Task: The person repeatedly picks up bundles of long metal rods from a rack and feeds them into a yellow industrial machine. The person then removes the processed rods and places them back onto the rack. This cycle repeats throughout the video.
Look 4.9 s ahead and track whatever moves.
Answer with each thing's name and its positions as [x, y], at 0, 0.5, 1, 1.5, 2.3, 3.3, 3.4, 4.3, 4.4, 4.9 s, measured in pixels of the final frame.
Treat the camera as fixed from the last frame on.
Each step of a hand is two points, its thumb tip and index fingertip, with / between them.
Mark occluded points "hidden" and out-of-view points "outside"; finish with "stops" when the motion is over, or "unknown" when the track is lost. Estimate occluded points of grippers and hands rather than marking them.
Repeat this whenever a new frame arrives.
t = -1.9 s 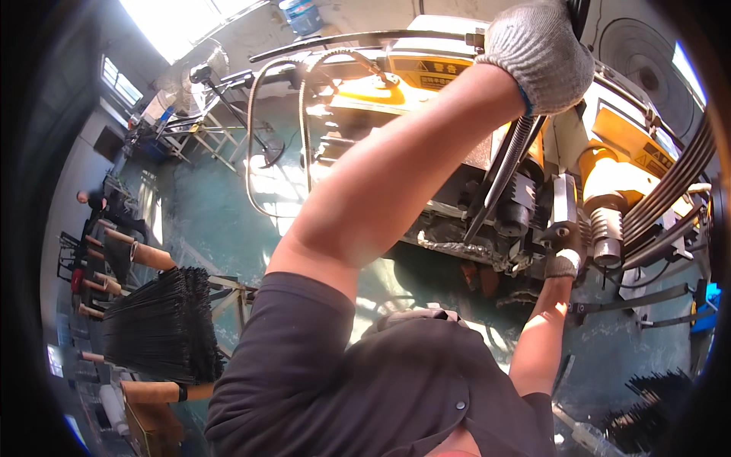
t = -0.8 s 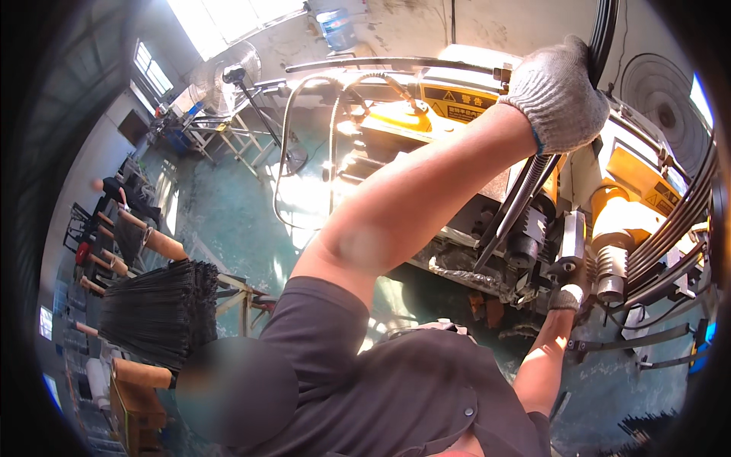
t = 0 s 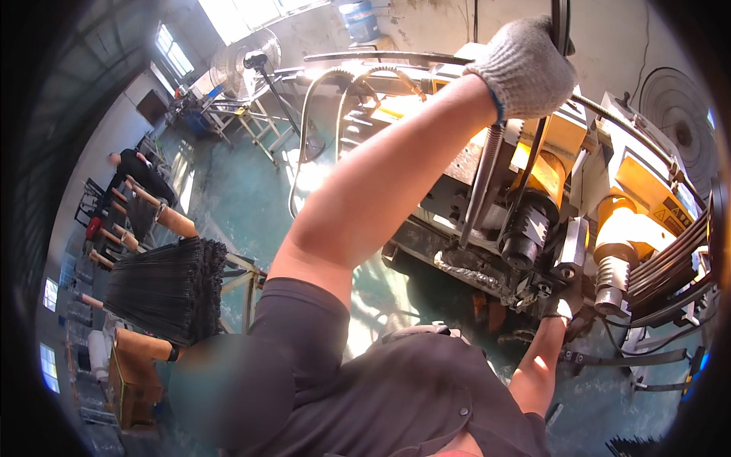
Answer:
bundle of dark metal rods: [565, 276] [563, 280] [561, 284] [545, 318] [257, 402] hidden hidden hidden hidden hidden
left hand: [566, 62]/[563, 60] [562, 71]/[553, 63] [559, 68]/[552, 66] [490, 122]/[483, 115] outside unknown
right hand: [561, 273]/[563, 266] [568, 270]/[563, 264] [565, 273]/[566, 264] [564, 315]/[577, 304] [281, 307]/[282, 303] unknown

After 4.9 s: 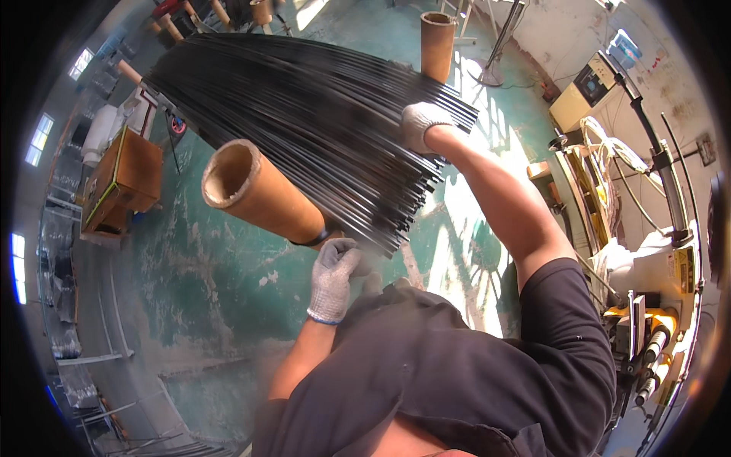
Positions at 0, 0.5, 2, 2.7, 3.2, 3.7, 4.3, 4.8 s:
bundle of dark metal rods: hidden [385, 134] [544, 343] [631, 343] [627, 340] [619, 343] [606, 328] [628, 328]
left hand: [352, 252]/[350, 246] [362, 239]/[362, 231] [558, 244]/[562, 237] [647, 238]/[649, 243] [634, 262]/[633, 264] [618, 218]/[617, 219] [619, 216]/[619, 215] [634, 268]/[629, 277]
right hand: [405, 135]/[415, 131] [395, 151]/[409, 150] [574, 430]/[575, 431] [616, 399]/[615, 397] [628, 381]/[630, 373] [620, 372]/[616, 372] [606, 402]/[606, 393] [596, 397]/[593, 390]

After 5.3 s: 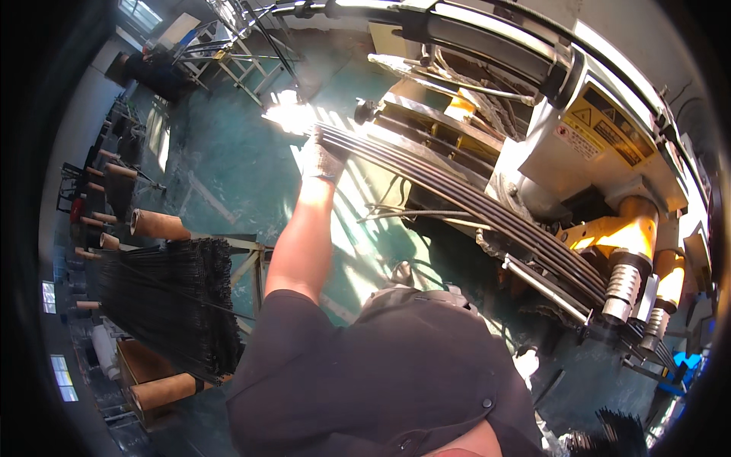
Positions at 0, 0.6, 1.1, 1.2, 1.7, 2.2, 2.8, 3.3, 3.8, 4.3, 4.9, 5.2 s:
bundle of dark metal rods: [503, 217] [480, 203] [478, 203] [477, 204] [525, 242] [550, 286] [550, 286] [550, 286] [595, 271] [599, 268] [602, 274] [599, 265]
left hand: [316, 130]/[330, 124] [272, 111]/[275, 109] [277, 108]/[282, 107] [277, 108]/[281, 107] [273, 110]/[283, 106] [263, 131]/[278, 133] [447, 260]/[451, 254] [435, 244]/[439, 247] [443, 194]/[446, 183] [456, 136]/[469, 133] [656, 126]/[634, 84] unknown
right hand: [558, 325]/[549, 325] [514, 315]/[506, 321] [504, 319]/[497, 326] [502, 320]/[495, 328] [490, 346]/[484, 354] [491, 335]/[492, 343] [551, 332]/[547, 336] [499, 372]/[495, 377] [608, 318]/[604, 312] [614, 290]/[620, 287] [636, 294]/[632, 289] [610, 279]/[624, 273]

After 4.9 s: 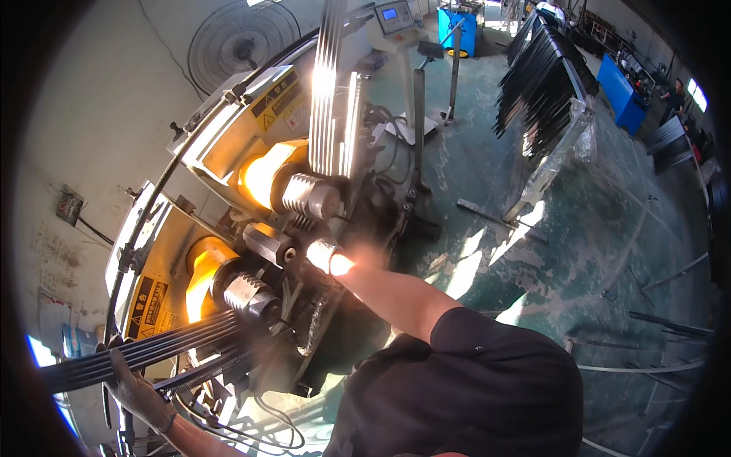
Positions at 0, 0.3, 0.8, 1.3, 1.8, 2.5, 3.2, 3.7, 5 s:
bundle of dark metal rods: [295, 254] [289, 256] [291, 257] [305, 254] [306, 268] [312, 255] [314, 257] [314, 260] outside
left hand: [109, 354]/[103, 346] [110, 284]/[103, 274] [124, 255]/[118, 245] [122, 249]/[118, 248] [103, 235]/[100, 231] [113, 274]/[110, 268] [110, 292]/[112, 294] [113, 298]/[118, 305] unknown
right hand: [285, 230]/[290, 227] [287, 257]/[286, 231] [283, 232]/[291, 231] [283, 234]/[291, 231] [288, 241]/[296, 242] [301, 232]/[303, 234] [310, 249]/[300, 244] [302, 244]/[302, 247] outside

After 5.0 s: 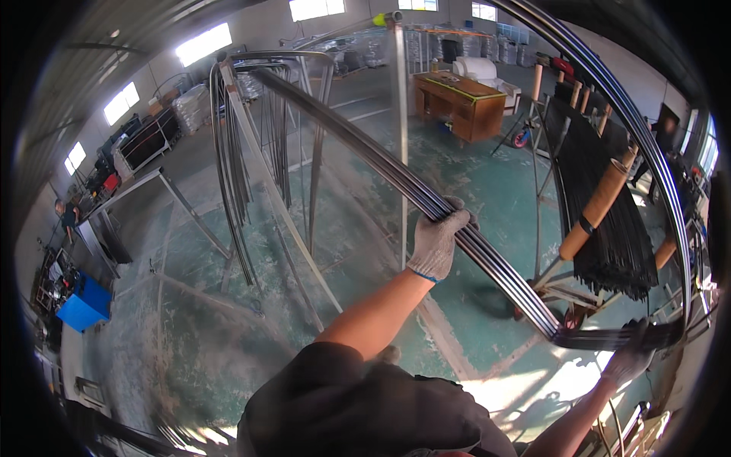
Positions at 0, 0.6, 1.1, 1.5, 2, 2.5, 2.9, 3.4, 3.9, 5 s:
bundle of dark metal rods: [611, 338] [422, 56] [265, 116] hidden hidden hidden hidden hidden hidden hidden
bundle of dark metal rods: hidden hidden hidden hidden hidden hidden hidden hidden [632, 226] [627, 240]
single dark metal rod: hidden hidden hidden [649, 258] [648, 286] [646, 276] [636, 268] hidden hidden hidden
left hand: [464, 214]/[459, 204] [305, 139]/[311, 135] [313, 180]/[308, 168] [360, 215]/[364, 215] [571, 230]/[570, 230] [619, 247]/[622, 244] [616, 246]/[615, 246] [618, 251]/[618, 249] [620, 250]/[619, 248] [629, 227]/[631, 234]
right hand: [646, 319]/[644, 319] outside [264, 82]/[263, 70] [562, 219]/[565, 207] [654, 331]/[652, 335] [641, 323]/[636, 335] [634, 343]/[628, 353] [637, 266]/[640, 270] [632, 251]/[635, 256] [625, 321]/[628, 332]

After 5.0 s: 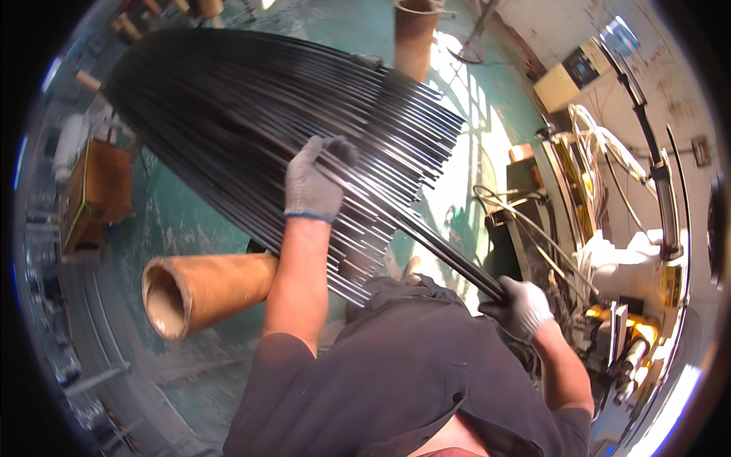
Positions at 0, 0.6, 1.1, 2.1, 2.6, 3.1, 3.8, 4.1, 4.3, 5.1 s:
bundle of dark metal rods: [343, 177] [484, 281] [603, 336] [613, 331] [605, 332] [594, 324] [617, 301] [597, 270] [588, 255] [598, 282]
left hand: [316, 138]/[333, 143] [436, 161]/[441, 154] [618, 276]/[621, 273] [622, 268]/[620, 270] [601, 226]/[604, 222] [603, 241]/[605, 236] [618, 242]/[618, 245] [579, 132]/[582, 139] [552, 90]/[557, 95] [559, 94]/[562, 97]
right hand: [483, 306]/[501, 299] [571, 396]/[579, 388] [597, 365]/[597, 363] [612, 366]/[613, 358] [606, 361]/[603, 361] [602, 389]/[602, 382] [578, 371]/[575, 368] [569, 352]/[564, 350] [563, 342]/[558, 340] [541, 343]/[537, 343]

